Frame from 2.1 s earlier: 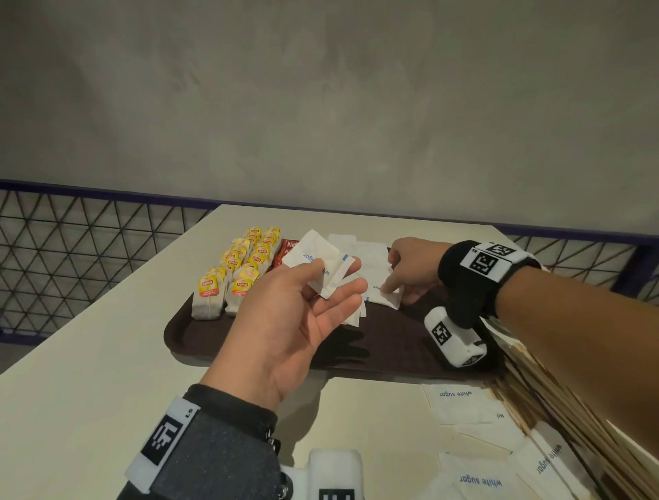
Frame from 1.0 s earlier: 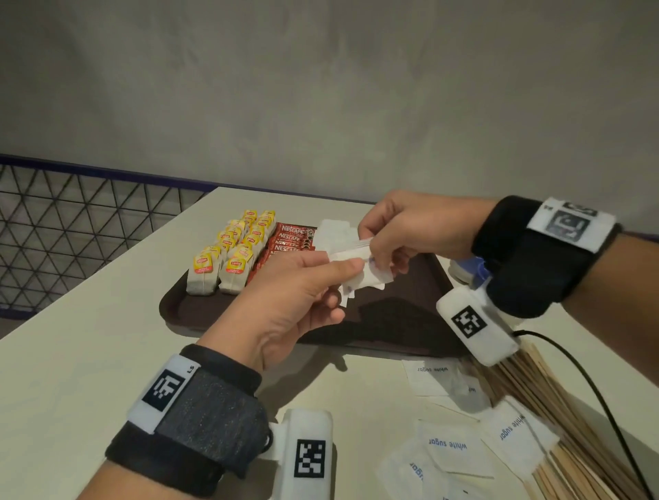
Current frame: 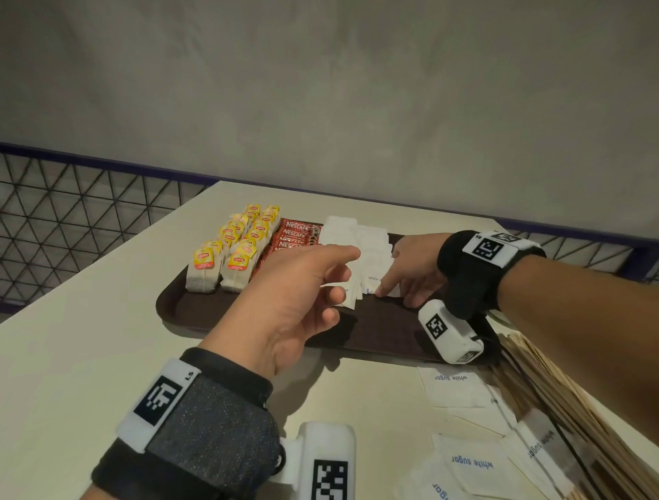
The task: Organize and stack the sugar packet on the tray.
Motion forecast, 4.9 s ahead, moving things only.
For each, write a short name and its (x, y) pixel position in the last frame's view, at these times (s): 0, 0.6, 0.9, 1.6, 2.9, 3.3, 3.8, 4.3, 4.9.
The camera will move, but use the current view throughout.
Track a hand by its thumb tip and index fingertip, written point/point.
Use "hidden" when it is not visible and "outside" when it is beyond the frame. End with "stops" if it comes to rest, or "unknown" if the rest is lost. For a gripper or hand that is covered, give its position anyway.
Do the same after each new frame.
bunch of white sugar packets: (465, 472) (465, 472) (465, 472) (465, 472) (494, 492) (485, 465) (407, 313) (374, 282) (374, 296)
small bunch of white sugar packets: (489, 410) (489, 410) (489, 410) (498, 409) (504, 434) (515, 435) (482, 425) (467, 423) (481, 446)
left hand: (360, 251)/(355, 252) (326, 235)/(320, 247) (316, 235)/(312, 248) (419, 219)/(405, 238) outside/(465, 461) (486, 486)/(488, 424) (414, 341)/(434, 308) (375, 299)/(392, 259) (377, 314)/(385, 277)
right hand: (378, 298)/(395, 285) (358, 248)/(384, 247) (331, 298)/(365, 275) (543, 483)/(478, 391) (489, 443)/(463, 397) (495, 422)/(477, 403) (477, 461)/(466, 398) (473, 436)/(466, 403) (480, 491)/(468, 417)

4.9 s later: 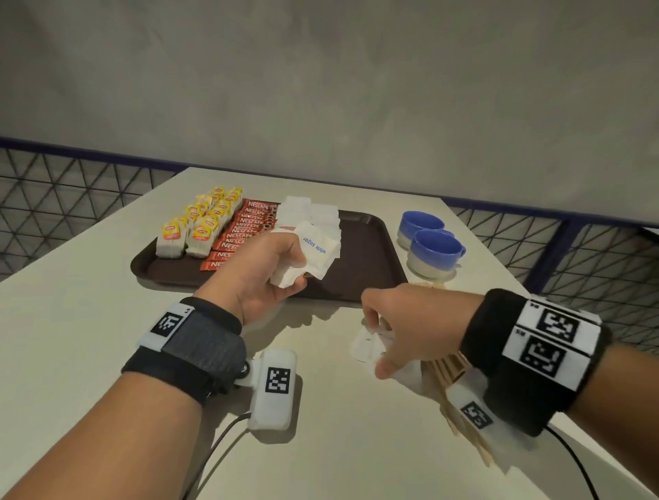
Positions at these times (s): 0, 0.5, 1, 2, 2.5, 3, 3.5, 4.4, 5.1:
bunch of white sugar packets: (309, 254) (310, 261) (309, 264) (304, 258) (302, 260) (288, 255) (294, 257) (303, 256) (268, 232)
small bunch of white sugar packets: (377, 352) (364, 343) (349, 266) hidden hidden hidden hidden hidden hidden
white sugar packet: hidden hidden hidden hidden hidden hidden hidden (322, 234) (330, 246)
left hand: (302, 261)/(313, 236) (302, 273)/(322, 227) (302, 275)/(327, 232) (319, 231)/(316, 220) (318, 232)/(318, 219) (301, 229)/(305, 214) (301, 220)/(320, 219) (314, 243)/(315, 211) (263, 217)/(247, 204)
right hand: (370, 376)/(370, 333) (368, 373)/(369, 338) (331, 266)/(326, 264) (329, 196)/(333, 207) (324, 231)/(323, 208) (346, 207)/(351, 193) (314, 240)/(295, 224) (323, 224)/(314, 217) (333, 241)/(327, 233)

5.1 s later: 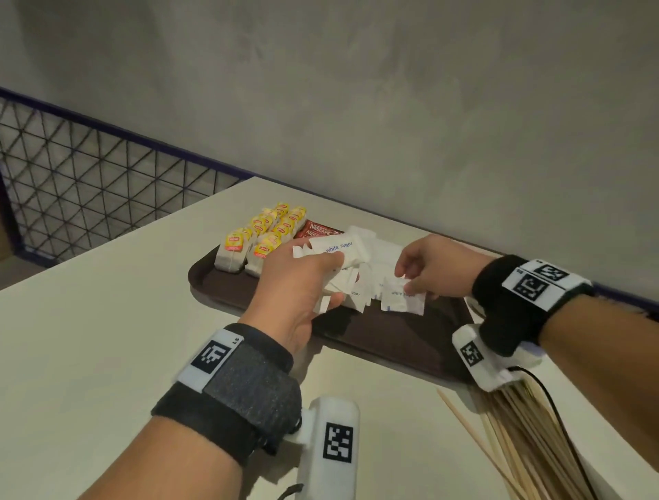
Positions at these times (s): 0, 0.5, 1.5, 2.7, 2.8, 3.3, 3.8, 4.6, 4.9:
bunch of white sugar packets: (338, 266) (340, 262) (338, 279) (353, 289) (352, 289) (348, 292) (343, 287) (332, 275) (347, 281)
white sugar packet: hidden hidden hidden (393, 278) (387, 275) (401, 237) (364, 259) (387, 304) (386, 302)
left hand: (344, 252)/(330, 234) (351, 246)/(340, 233) (340, 252)/(340, 247) (372, 263)/(359, 246) (364, 249)/(361, 248) (375, 256)/(358, 251) (363, 262)/(351, 250) (331, 262)/(331, 253) (346, 265)/(338, 249)
right hand: (405, 289)/(399, 279) (386, 269)/(395, 268) (390, 291)/(403, 288) (385, 267)/(382, 270) (389, 277)/(384, 275) (398, 233)/(408, 238) (373, 263)/(369, 251) (389, 304)/(396, 294) (387, 299)/(392, 289)

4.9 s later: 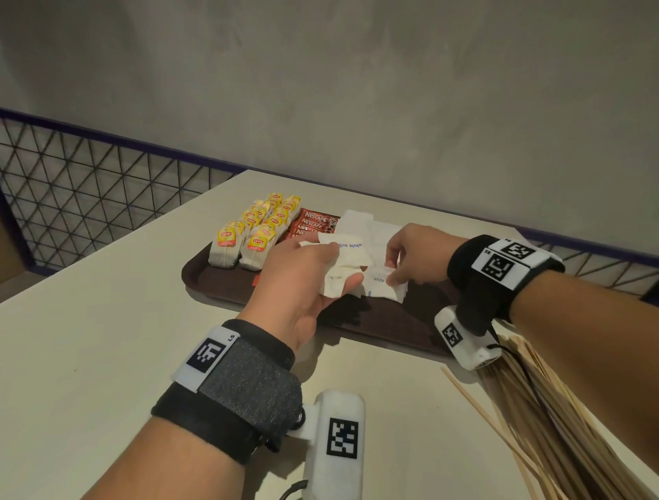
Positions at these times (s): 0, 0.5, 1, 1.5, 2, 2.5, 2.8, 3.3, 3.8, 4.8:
bunch of white sugar packets: (341, 266) (357, 270) (356, 282) (350, 285) (349, 283) (267, 230) (289, 238) (334, 234) (358, 251) (358, 277)
white sugar packet: hidden hidden (411, 230) (402, 240) (411, 252) (360, 266) (343, 278) (342, 284) (350, 290) (350, 290)
left hand: (339, 250)/(330, 234) (364, 252)/(355, 237) (364, 252)/(371, 244) (367, 250)/(366, 241) (364, 257)/(361, 234) (261, 234)/(264, 216) (282, 241)/(287, 223) (333, 236)/(332, 221) (358, 248)/(348, 232) (360, 265)/(353, 239)
right hand: (387, 280)/(391, 270) (389, 208)/(389, 222) (395, 235)/(393, 212) (381, 252)/(372, 242) (395, 247)/(394, 248) (363, 259)/(362, 253) (360, 278)/(359, 270) (349, 284)/(354, 268) (381, 209)/(378, 212) (409, 253)/(413, 248)

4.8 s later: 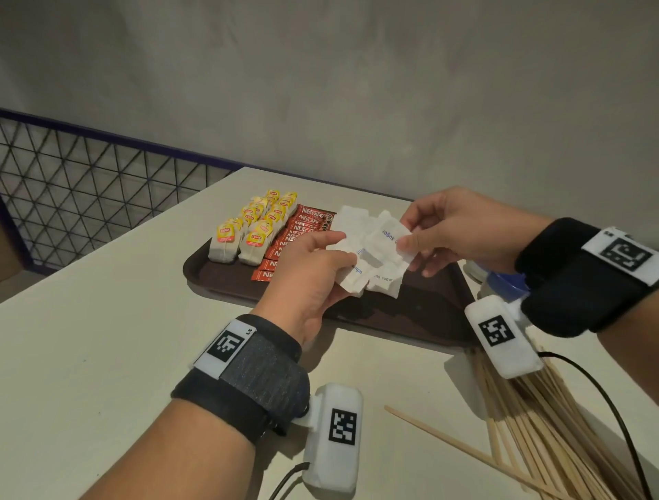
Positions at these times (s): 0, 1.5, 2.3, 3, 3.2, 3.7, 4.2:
bunch of white sugar packets: (353, 270) (331, 249) (333, 246) (372, 277) (367, 276) (372, 275) (358, 262)
white sugar packet: (388, 240) (392, 285) (384, 283) (394, 284) stops
white sugar packet: hidden hidden hidden hidden (400, 252) (393, 236) (401, 238)
left hand: (355, 259)/(348, 234) (327, 246)/(331, 228) (327, 245)/(329, 226) (370, 273)/(370, 227) (376, 259)/(364, 230) (370, 257)/(363, 235) (350, 262)/(363, 246)
right hand: (401, 247)/(405, 242) (401, 280)/(405, 279) (381, 293)/(396, 266) (389, 257)/(382, 253) (408, 240)/(402, 232) (398, 252)/(389, 248) (402, 247)/(403, 237)

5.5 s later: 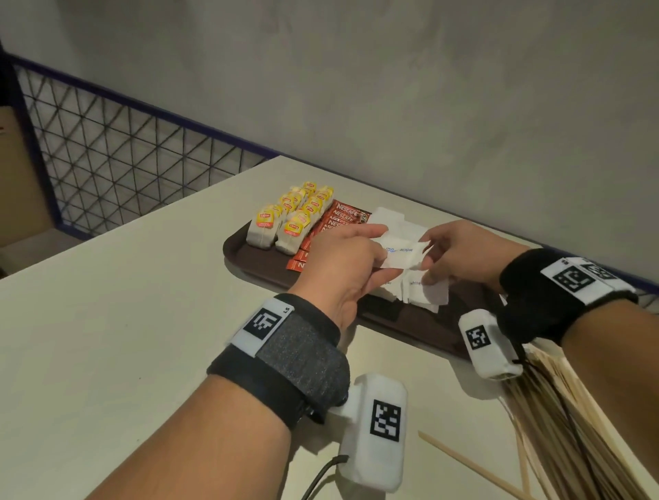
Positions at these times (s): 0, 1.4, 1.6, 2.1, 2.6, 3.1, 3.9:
bunch of white sugar packets: (402, 253) (397, 253) (395, 253) (396, 251) (410, 232) (399, 224) (387, 285)
left hand: (382, 259)/(389, 228) (385, 261)/(388, 233) (383, 260)/(387, 231) (382, 249)/(383, 224) (390, 202)/(397, 220) (389, 223)/(387, 216) (328, 225)/(331, 225)
right hand: (427, 282)/(420, 262) (425, 306)/(412, 311) (423, 308)/(407, 310) (410, 252)/(396, 215) (415, 229)/(416, 231) (401, 243)/(398, 240) (382, 270)/(382, 267)

